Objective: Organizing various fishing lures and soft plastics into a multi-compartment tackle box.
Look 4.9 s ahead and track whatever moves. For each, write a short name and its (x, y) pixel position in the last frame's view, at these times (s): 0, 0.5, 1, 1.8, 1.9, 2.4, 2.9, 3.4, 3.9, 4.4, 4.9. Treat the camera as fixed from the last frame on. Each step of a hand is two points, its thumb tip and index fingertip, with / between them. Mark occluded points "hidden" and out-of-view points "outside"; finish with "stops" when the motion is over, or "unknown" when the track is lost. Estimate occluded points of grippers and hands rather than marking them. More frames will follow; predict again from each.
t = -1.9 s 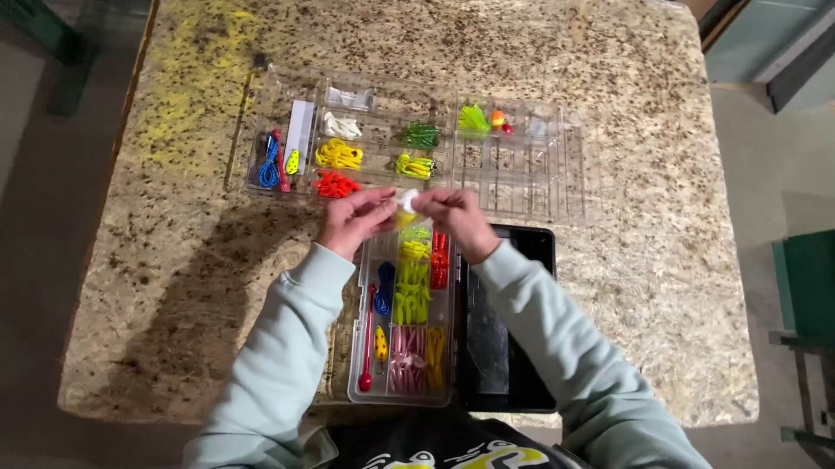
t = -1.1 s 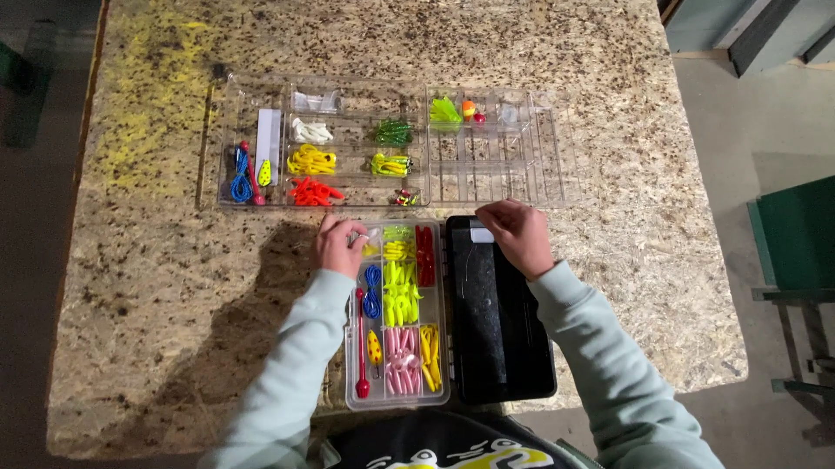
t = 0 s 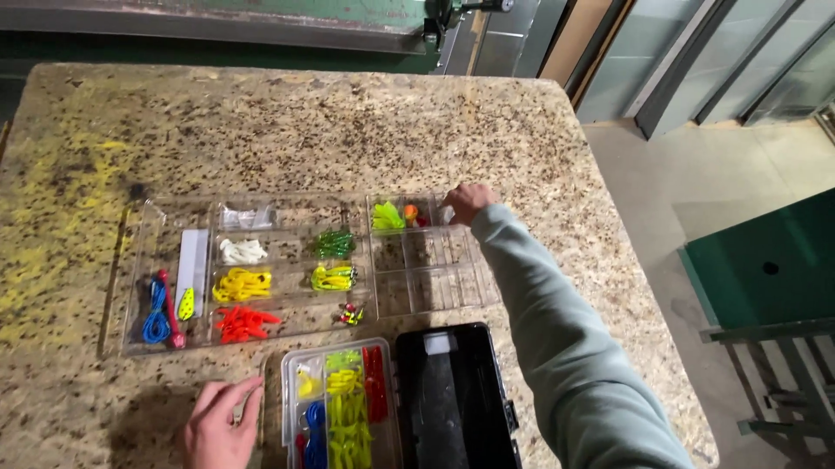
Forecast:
small clear bags of hooks: (447, 214) (446, 214) (440, 277) (390, 465) (393, 468) (404, 468) outside (386, 452) (371, 447) (367, 404) (359, 381)
left hand: (258, 392)/(259, 380) (271, 388)/(274, 376) (310, 400)/(305, 376) outside outside outside outside outside outside (291, 455)/(277, 432) (351, 384)/(345, 364)
right hand: (450, 222)/(441, 206) (444, 215)/(443, 210) (442, 281)/(455, 298) outside outside outside outside outside outside (374, 443)/(372, 439) (362, 427)/(366, 414)

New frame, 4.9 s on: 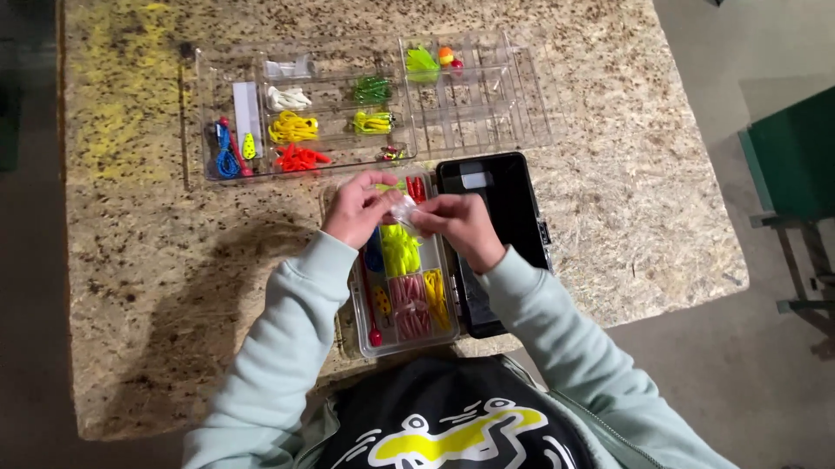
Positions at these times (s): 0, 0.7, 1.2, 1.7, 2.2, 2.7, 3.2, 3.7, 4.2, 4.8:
small clear bags of hooks: (403, 210) (430, 245) (428, 247) (428, 243) (428, 251) (425, 245) (426, 250) stops
pair of orange and red bobbers: (449, 59) (449, 59) (449, 59) (449, 59) (449, 59) (449, 59) (449, 59) (444, 65) (448, 26) (448, 118)
left hand: (397, 185)/(391, 175) (416, 242)/(417, 236) (413, 242)/(413, 241) (418, 247)/(415, 243) (424, 245)/(422, 243) (404, 255)/(417, 252) (418, 263)/(416, 241) unknown
right hand: (410, 219)/(412, 214) (434, 255)/(440, 245) (436, 252)/(438, 249) (431, 253)/(440, 256) (437, 257)/(433, 250) (437, 257)/(439, 261) (475, 116)/(477, 118) (440, 70)/(446, 66) (447, 36)/(439, 25) (454, 197)/(436, 182)

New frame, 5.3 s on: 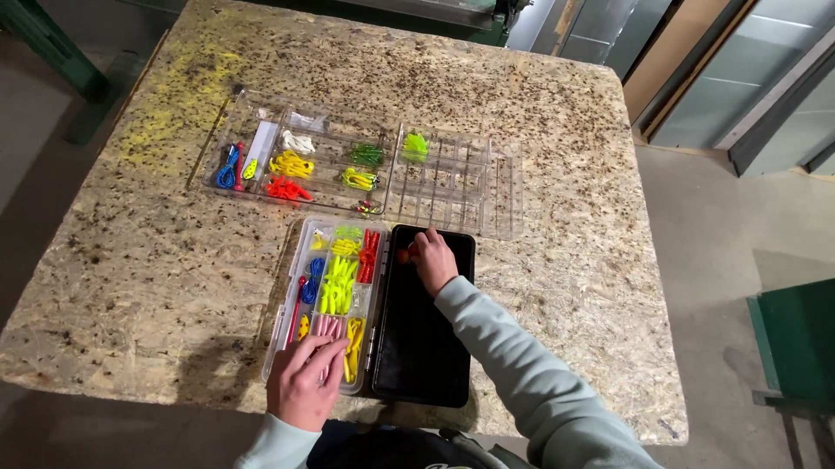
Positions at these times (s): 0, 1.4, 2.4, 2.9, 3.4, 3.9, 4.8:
left hand: (343, 356)/(346, 340) (303, 321)/(312, 315) (306, 300)/(311, 297) (308, 315)/(314, 308) (318, 314)/(323, 306) (309, 314)/(316, 307) (308, 312)/(313, 308)
right hand: (414, 256)/(418, 246) (428, 148)/(430, 151) (428, 275)/(431, 271) (417, 274)/(425, 268) (423, 278)/(430, 276) (447, 267)/(451, 268) (417, 275)/(420, 277)

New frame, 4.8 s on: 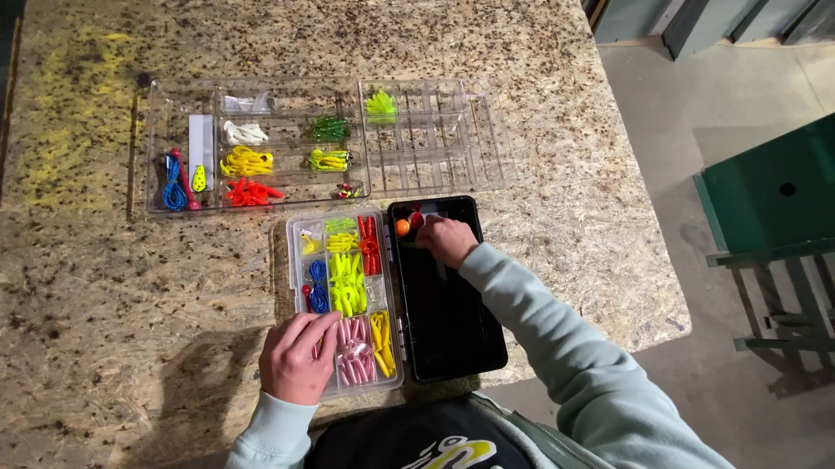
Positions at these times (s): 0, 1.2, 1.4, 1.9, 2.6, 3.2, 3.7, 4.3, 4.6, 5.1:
green paddle-tail soft lure: hidden hidden hidden hidden hidden hidden hidden (381, 100) (379, 95) (383, 76)
left hand: (333, 320)/(337, 315) (337, 314)/(343, 305) (334, 313)/(342, 305) (336, 315)/(341, 305) (313, 325)/(316, 316) (313, 354)/(316, 342) (318, 353)/(315, 339) (322, 363)/(322, 343) (321, 363)/(319, 341) (322, 318)/(324, 299)
right hand: (416, 242)/(419, 242) (427, 243)/(433, 240) (427, 248)/(431, 238) (439, 244)/(433, 238) (403, 114)/(405, 116) (394, 109)/(400, 101) (387, 112)/(387, 108) (382, 99)/(387, 94) (380, 95)/(385, 91) (384, 80)/(395, 77)

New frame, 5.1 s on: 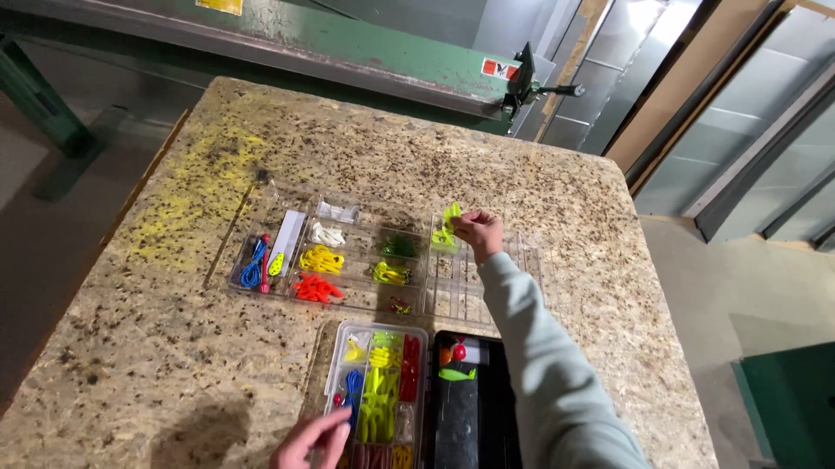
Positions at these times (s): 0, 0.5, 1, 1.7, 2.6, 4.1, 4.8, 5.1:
green paddle-tail soft lure: (453, 215) (439, 376) (528, 419) (448, 409) hidden (451, 395) stops
green paddle-tail soft lure: hidden hidden hidden hidden hidden (445, 457) (430, 460) (439, 432)
left hand: (345, 435)/(351, 413) (440, 381)/(434, 348) (450, 416)/(462, 407) (453, 415)/(447, 408) (376, 464)/(381, 441) (402, 466)/(422, 447) (424, 455)/(429, 450) (410, 458)/(416, 437)
right hand: (453, 219)/(463, 219) (430, 392)/(446, 386) (528, 437)/(523, 437) (456, 414)/(457, 407) (446, 387)/(453, 385) (450, 452)/(439, 448) (437, 455)/(432, 461) (441, 445)/(442, 438)

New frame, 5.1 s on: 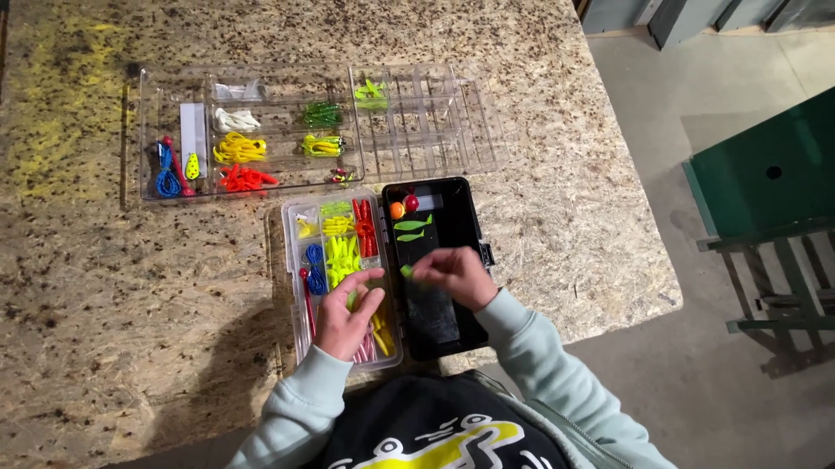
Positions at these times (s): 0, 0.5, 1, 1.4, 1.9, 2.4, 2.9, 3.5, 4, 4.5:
green paddle-tail soft lure: (407, 271) (409, 240) stops
green paddle-tail soft lure: hidden hidden hidden (370, 296) (393, 306) (426, 261) (411, 250) stops
left hand: (380, 293)/(381, 276) (343, 313)/(351, 282) (347, 304)/(350, 280) (375, 302)/(356, 251) (397, 318)/(377, 252) (355, 306)/(328, 255) (334, 311)/(302, 265) (353, 308)/(312, 252) (413, 313)/(374, 243) (410, 305)/(408, 290)
right hand: (408, 278)/(408, 273) (406, 245)/(411, 240) (404, 239)/(408, 234) (424, 244)/(425, 243) (396, 306)/(397, 301) (417, 255)/(425, 250) (403, 248)/(411, 254) (439, 218)/(431, 227) (397, 302)/(397, 298) (402, 296)/(406, 292)

